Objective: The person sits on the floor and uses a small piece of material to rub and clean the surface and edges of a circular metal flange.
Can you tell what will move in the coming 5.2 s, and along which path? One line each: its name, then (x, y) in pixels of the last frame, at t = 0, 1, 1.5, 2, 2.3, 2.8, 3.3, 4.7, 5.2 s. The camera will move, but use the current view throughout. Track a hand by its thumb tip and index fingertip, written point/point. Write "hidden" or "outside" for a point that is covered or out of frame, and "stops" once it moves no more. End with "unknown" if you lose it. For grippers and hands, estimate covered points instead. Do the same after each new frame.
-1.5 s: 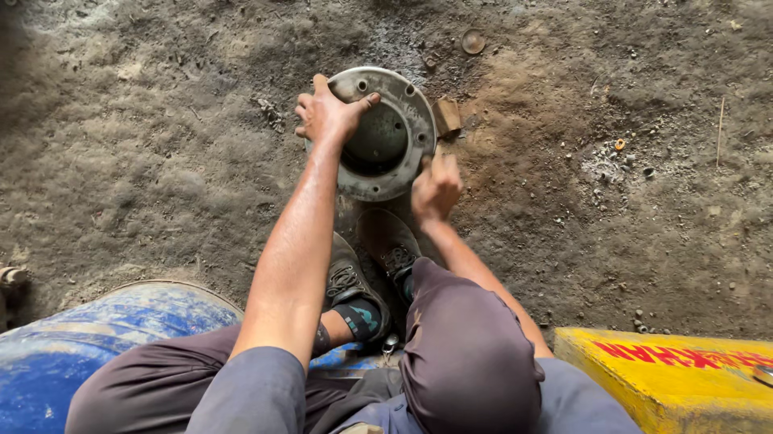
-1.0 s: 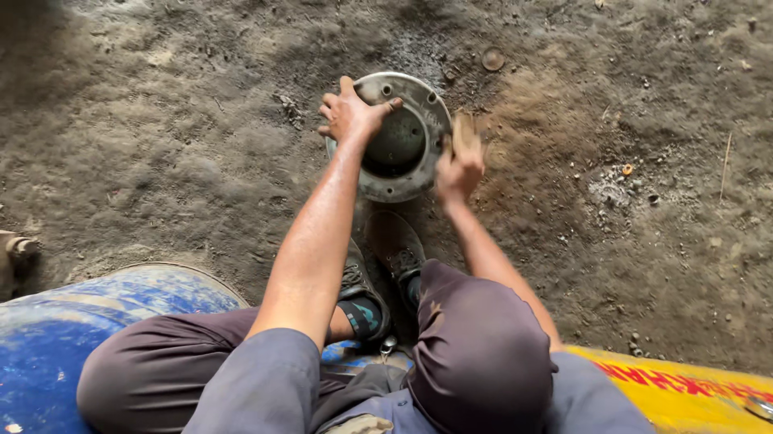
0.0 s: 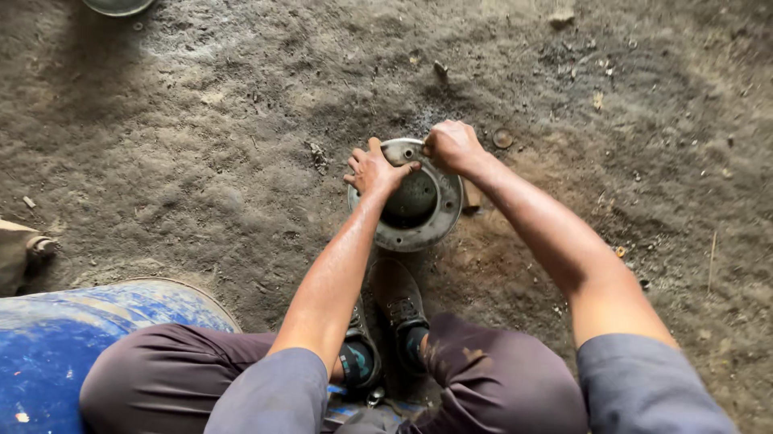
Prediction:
small piece of sandpaper: (426, 145) (426, 135) (454, 155) (461, 164) (454, 155) (459, 146) (450, 145) (465, 150) (451, 150)
left hand: (419, 168)/(376, 145) (420, 192)/(394, 152) (414, 188)/(397, 155) (412, 191)/(406, 172) stops
right hand: (431, 147)/(428, 147) (424, 137)/(422, 130) (451, 149)/(449, 145) (453, 159)/(456, 154) (447, 148)/(449, 146) (452, 144)/(460, 136) (449, 144)/(457, 130) (456, 142)/(464, 155) (446, 141)/(459, 154)

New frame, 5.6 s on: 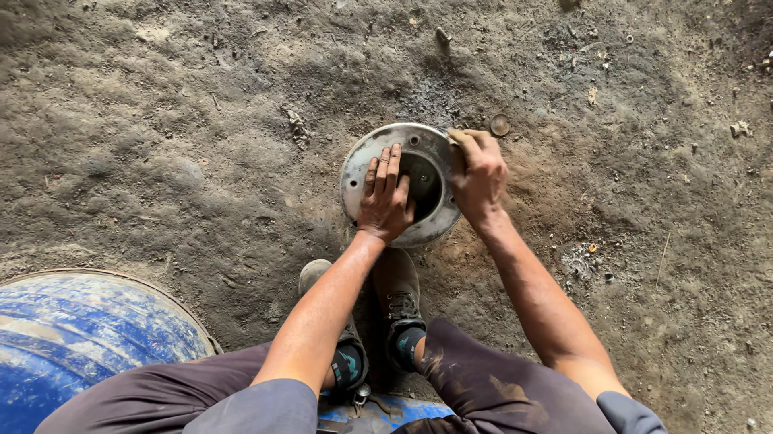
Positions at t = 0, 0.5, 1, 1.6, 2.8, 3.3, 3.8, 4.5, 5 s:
small piece of sandpaper: (457, 154) (429, 141) (412, 150) hidden (379, 129) hidden hidden (445, 173) (413, 136)
left hand: (408, 195)/(403, 176) (409, 195)/(402, 175) (407, 194)/(400, 175) (409, 203)/(401, 188) (404, 197)/(393, 194) (395, 197)/(386, 192) (402, 199)/(391, 199) (398, 198)/(390, 195) (396, 200)/(390, 192)
right hand: (454, 142)/(457, 140) (430, 132)/(430, 132) (417, 142)/(421, 129) (366, 170)/(340, 161) (378, 130)/(373, 126) (338, 175)/(317, 169) (365, 161)/(345, 142) (443, 166)/(451, 149) (409, 140)/(406, 117)

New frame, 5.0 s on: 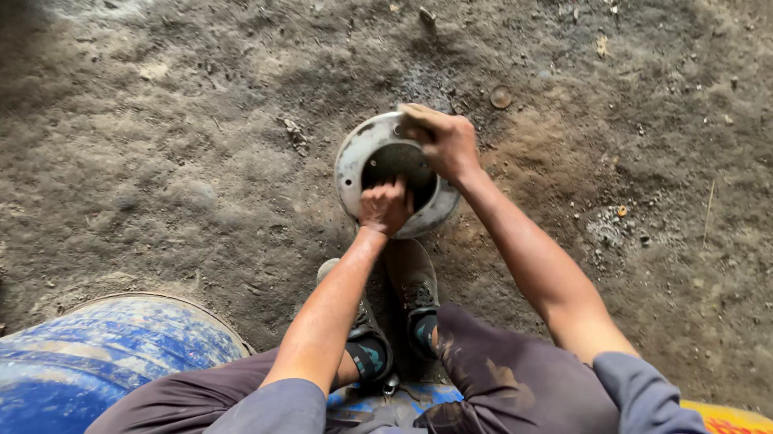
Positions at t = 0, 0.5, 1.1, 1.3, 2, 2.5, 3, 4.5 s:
small piece of sandpaper: (413, 128) (463, 164) (460, 163) (452, 203) (460, 165) (429, 199) (432, 202) hidden
left hand: (411, 193)/(403, 186) (406, 191)/(400, 182) (406, 188)/(401, 179) (407, 188)/(400, 176) (405, 188)/(399, 177) (401, 186)/(400, 175) (403, 177)/(401, 164) (392, 152)/(406, 86)
right hand: (410, 132)/(403, 110) (456, 167)/(459, 147) (450, 167)/(468, 145) (437, 203)/(450, 182) (443, 168)/(498, 134) (418, 209)/(485, 162) (419, 213)/(487, 175) (386, 233)/(427, 171)

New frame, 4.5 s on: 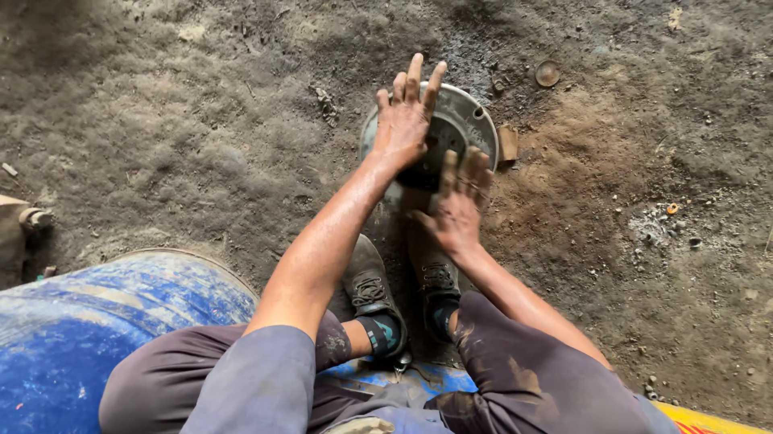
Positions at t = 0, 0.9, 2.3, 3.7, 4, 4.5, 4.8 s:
small piece of sandpaper: hidden hidden (469, 106) (484, 109) (498, 102) (499, 108) (500, 112)
left hand: (421, 134)/(439, 64) (453, 164)/(427, 118) (442, 166)/(431, 123) (446, 175)/(442, 140) (458, 173)/(453, 139) (457, 171)/(456, 142) (451, 175)/(448, 141)
right hand: (407, 218)/(454, 156) (463, 133)/(474, 102) (470, 107)/(489, 80) (475, 107)/(476, 95) (490, 118)/(508, 113) (490, 116)/(511, 105) (488, 107)/(491, 101)

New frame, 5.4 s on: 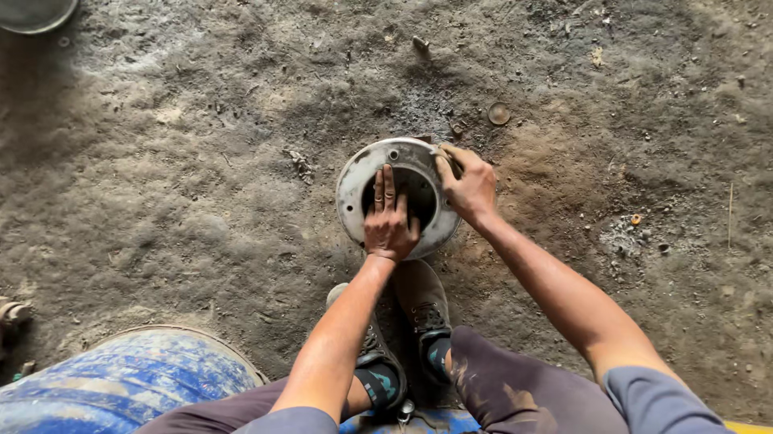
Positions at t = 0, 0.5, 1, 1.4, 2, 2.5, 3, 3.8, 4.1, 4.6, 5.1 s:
small piece of sandpaper: (449, 160) (456, 163) (460, 155) (453, 155) (450, 160) (457, 157) (456, 153) (447, 159) (463, 150) (444, 163) (448, 165)
right hand: (439, 160)/(442, 148) (446, 160)/(445, 152) (452, 154)/(461, 140) (444, 150)/(452, 153) (449, 149)/(457, 165) (448, 156)/(457, 167) (459, 145)/(463, 160) (443, 154)/(453, 161) (454, 140)/(459, 151) (442, 163)/(446, 154) (445, 166)/(446, 155)

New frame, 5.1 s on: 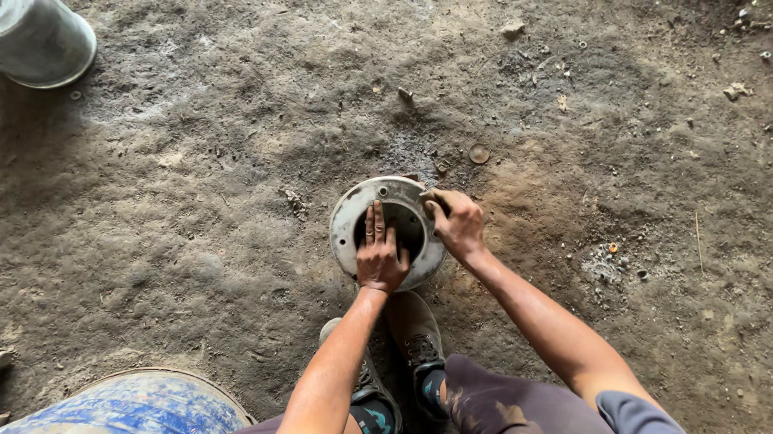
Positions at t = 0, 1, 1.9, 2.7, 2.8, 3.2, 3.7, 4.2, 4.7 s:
small piece of sandpaper: (434, 200) (417, 189) (453, 204) (436, 230) (433, 233) (397, 170) (411, 190) (404, 176) hidden
left hand: (397, 246)/(389, 230) (398, 246)/(391, 229) (404, 249)/(392, 221) (355, 258)/(341, 245) (372, 244)/(350, 223) (393, 231)/(369, 197) (389, 230)/(361, 201) (391, 235)/(368, 207) (392, 235)/(374, 207)
right hand: (430, 201)/(431, 192) (413, 191)/(416, 180) (449, 211)/(456, 203) (427, 240)/(429, 227) (433, 243)/(439, 227) (403, 172)/(402, 164) (411, 185)/(408, 181) (396, 184)/(408, 179) (380, 178)/(379, 169)

